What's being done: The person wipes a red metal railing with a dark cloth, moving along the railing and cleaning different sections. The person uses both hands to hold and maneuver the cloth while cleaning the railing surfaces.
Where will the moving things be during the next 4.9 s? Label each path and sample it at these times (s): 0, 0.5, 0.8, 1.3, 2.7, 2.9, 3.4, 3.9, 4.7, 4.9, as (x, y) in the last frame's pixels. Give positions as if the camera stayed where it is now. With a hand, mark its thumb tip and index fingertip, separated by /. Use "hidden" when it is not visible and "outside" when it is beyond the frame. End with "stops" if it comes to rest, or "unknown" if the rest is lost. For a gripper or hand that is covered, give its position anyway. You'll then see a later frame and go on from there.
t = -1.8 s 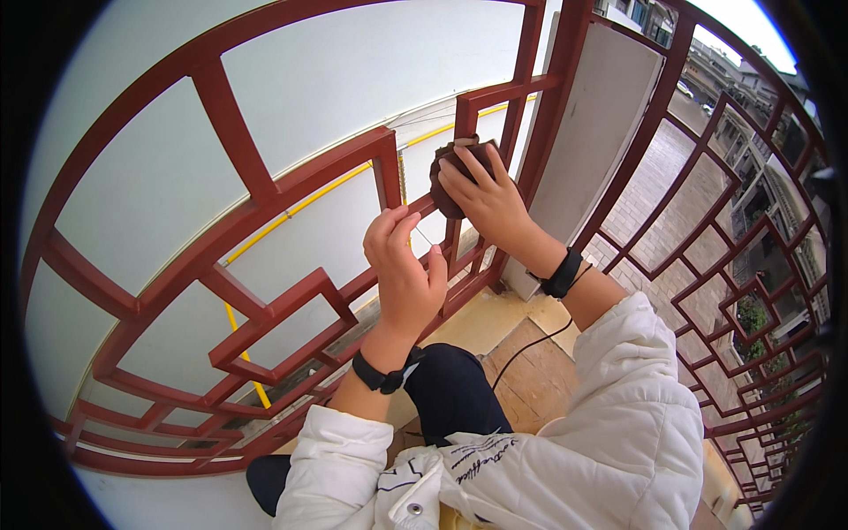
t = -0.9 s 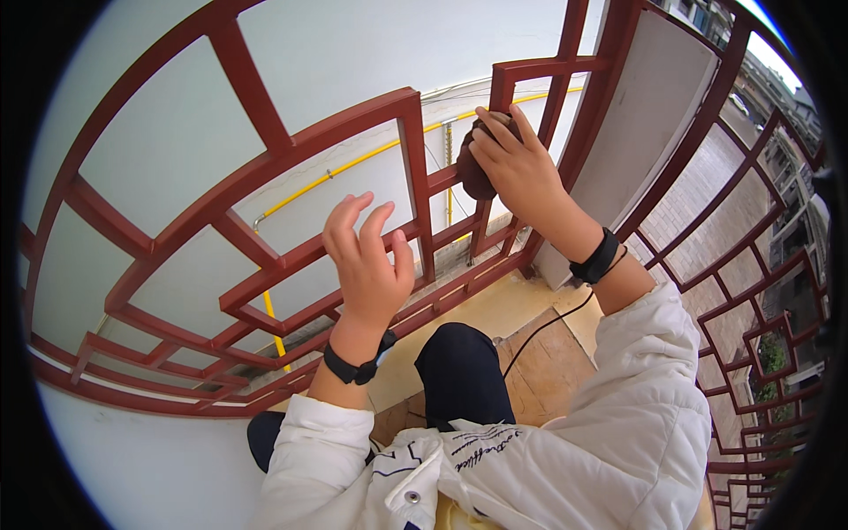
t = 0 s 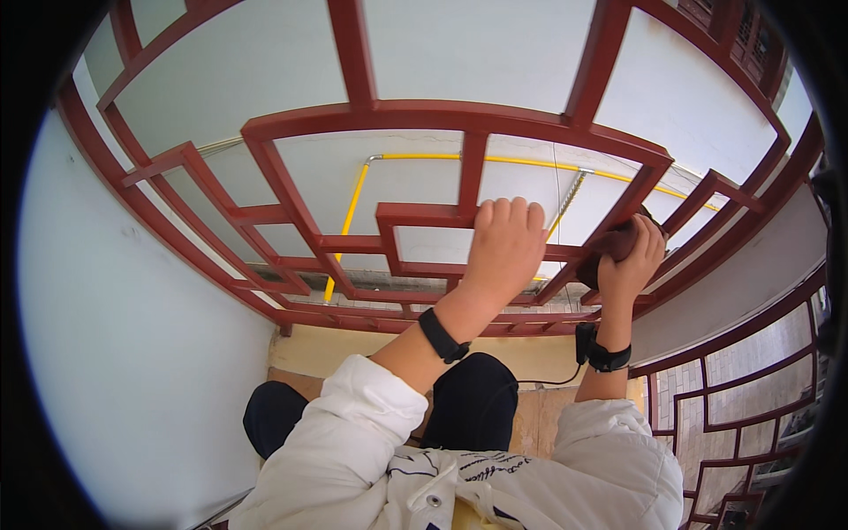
dark brown cloth: (613, 249) (434, 278) (173, 260) (143, 205) (232, 279) (251, 282) (252, 281) (249, 289) (261, 275) (231, 242)
left hand: (537, 232)/(530, 219) (284, 228)/(275, 202) (148, 220)/(134, 207) (141, 237)/(135, 228) (225, 283)/(226, 280) (253, 287)/(263, 295) (254, 297)/(259, 303) (251, 300)/(256, 303) (244, 269)/(246, 266) (225, 251)/(225, 232)
right hand: (617, 246)/(633, 218) (435, 264)/(461, 227) (183, 245)/(165, 218) (134, 194)/(146, 174) (233, 283)/(239, 261) (261, 284)/(263, 277) (259, 282)/(261, 276) (251, 287)/(246, 273) (254, 271)/(262, 267) (220, 242)/(224, 235)

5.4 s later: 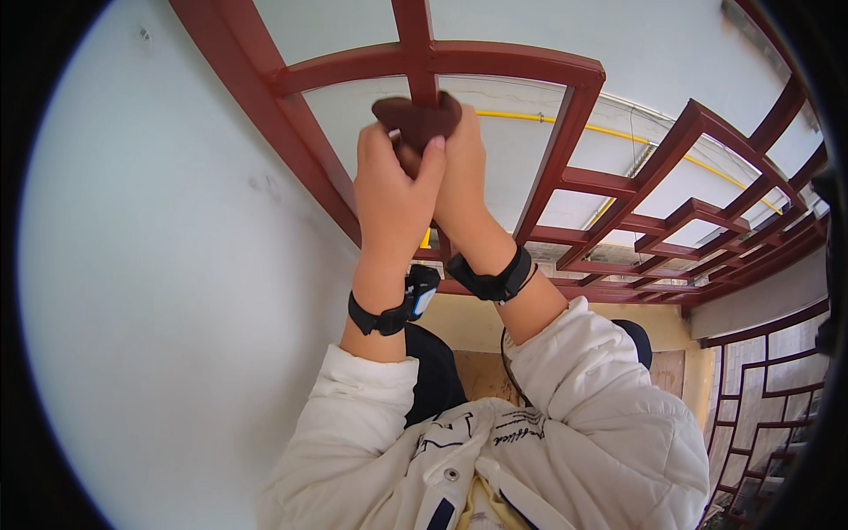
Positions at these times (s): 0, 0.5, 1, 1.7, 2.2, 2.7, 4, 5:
dark brown cloth: (419, 125) (435, 241) (469, 265) (488, 272) (478, 254) (485, 247) (536, 198) (500, 256)
left hand: (442, 148)/(408, 132) (440, 253)/(432, 245) (427, 237)/(427, 239) (467, 261)/(466, 260) (457, 269)/(464, 236) (474, 236)/(459, 222) (530, 203)/(498, 172) (509, 272)/(495, 250)
right hand: (405, 150)/(416, 122) (436, 256)/(434, 229) (484, 261)/(484, 248) (489, 273)/(492, 262) (479, 259)/(477, 226) (495, 268)/(511, 257) (549, 245)/(545, 237) (508, 292)/(523, 268)

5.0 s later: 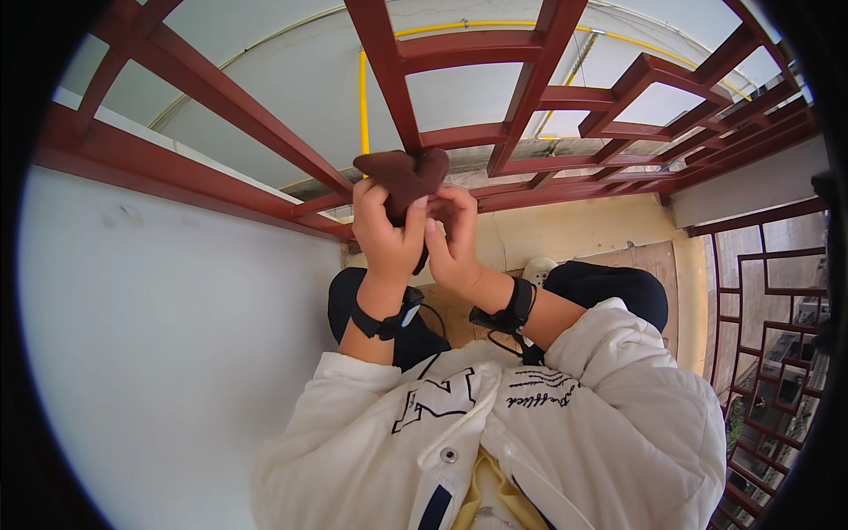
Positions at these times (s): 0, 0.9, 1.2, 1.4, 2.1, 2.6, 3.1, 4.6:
dark brown cloth: (404, 179) (470, 121) (389, 123) (404, 143) (483, 150) (469, 162) (532, 151) (517, 126)
left hand: (418, 196)/(394, 175) (453, 145)/(432, 135) (370, 145)/(354, 129) (370, 152)/(334, 133) (387, 166)/(362, 154) (433, 166)/(416, 150) (505, 165)/(491, 135) (530, 142)/(509, 102)
right hand: (428, 218)/(439, 185) (453, 141)/(485, 88) (383, 125)/(396, 76) (403, 144)/(415, 96) (481, 156)/(493, 109) (456, 149)/(450, 126) (529, 151)/(575, 116) (520, 144)/(558, 138)

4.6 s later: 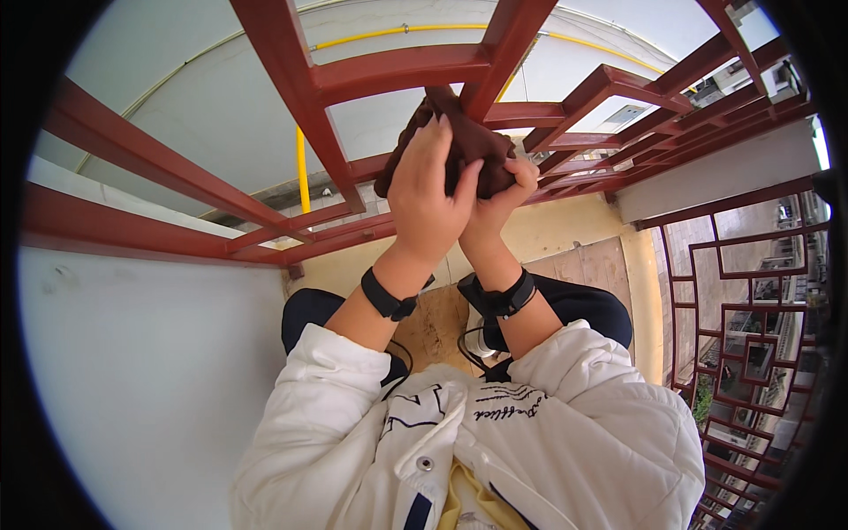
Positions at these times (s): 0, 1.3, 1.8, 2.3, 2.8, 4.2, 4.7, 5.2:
dark brown cloth: (457, 146) (447, 188) (380, 220) (364, 214) (374, 206) (505, 122) (534, 131) (511, 123)
left hand: (471, 162)/(449, 121) (446, 189)/(430, 164) (342, 209)/(346, 197) (293, 235)/(299, 219) (363, 222)/(372, 209) (503, 23)/outside outside outside
right hand: (460, 163)/(501, 156) (448, 196)/(467, 186) (386, 205)/(399, 174) (361, 217)/(374, 197) (365, 229)/(370, 203) (473, 78)/(515, 55) (498, 121)/(490, 102) (478, 119)/(477, 109)

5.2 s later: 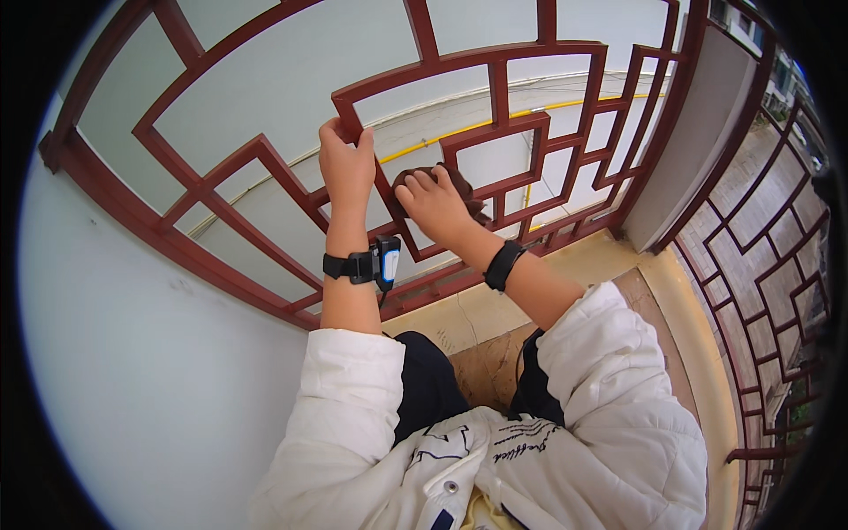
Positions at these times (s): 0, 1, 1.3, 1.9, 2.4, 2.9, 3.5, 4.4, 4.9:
dark brown cloth: (437, 193) (476, 131) (431, 154) (472, 142) (499, 92) (490, 95) (407, 102) (363, 171) (457, 197)
left hand: (367, 127)/(339, 120) (383, 154)/(353, 136) (410, 167)/(406, 153) (464, 160)/(450, 135) (483, 135)/(478, 107) (475, 126)/(471, 95) (350, 150)/(348, 125) (353, 200)/(348, 179) (430, 184)/(424, 162)
right hand: (417, 198)/(411, 192) (448, 143)/(444, 134) (441, 160)/(438, 146) (470, 150)/(470, 136) (492, 108)/(488, 96) (494, 111)/(492, 86) (449, 68)/(460, 70) (354, 160)/(362, 111) (431, 202)/(429, 188)

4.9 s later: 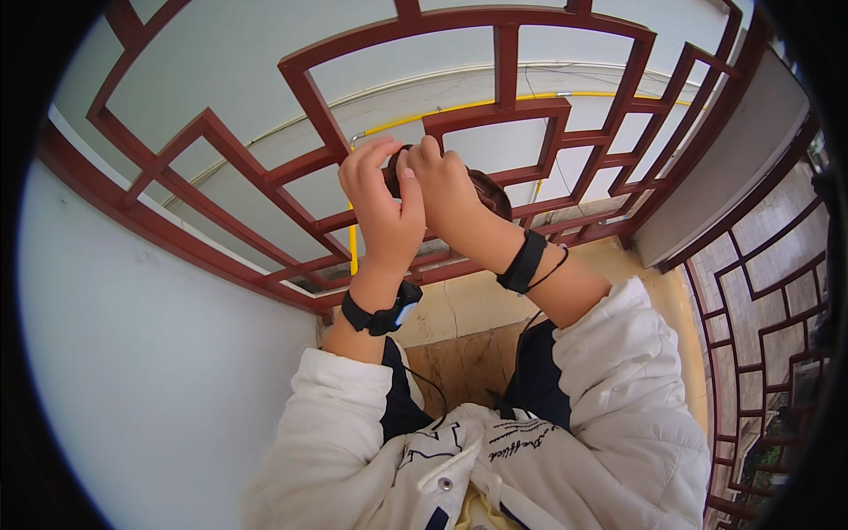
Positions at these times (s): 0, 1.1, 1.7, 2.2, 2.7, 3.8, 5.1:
dark brown cloth: (444, 185) (527, 135) (518, 135) (554, 133) (565, 135) (549, 67) (638, 77)
left hand: (403, 172)/(395, 145) (471, 98)/(461, 72) (516, 109)/(503, 91) (523, 120)/(525, 93) (523, 115)/(526, 96) (555, 126)/(544, 88) (579, 167)/(584, 165)
right hand: (413, 188)/(412, 172) (498, 102)/(497, 79) (494, 105)/(507, 84) (537, 128)/(530, 95) (554, 101)/(559, 90) (578, 20)/(552, 25) (642, 88)/(639, 71)

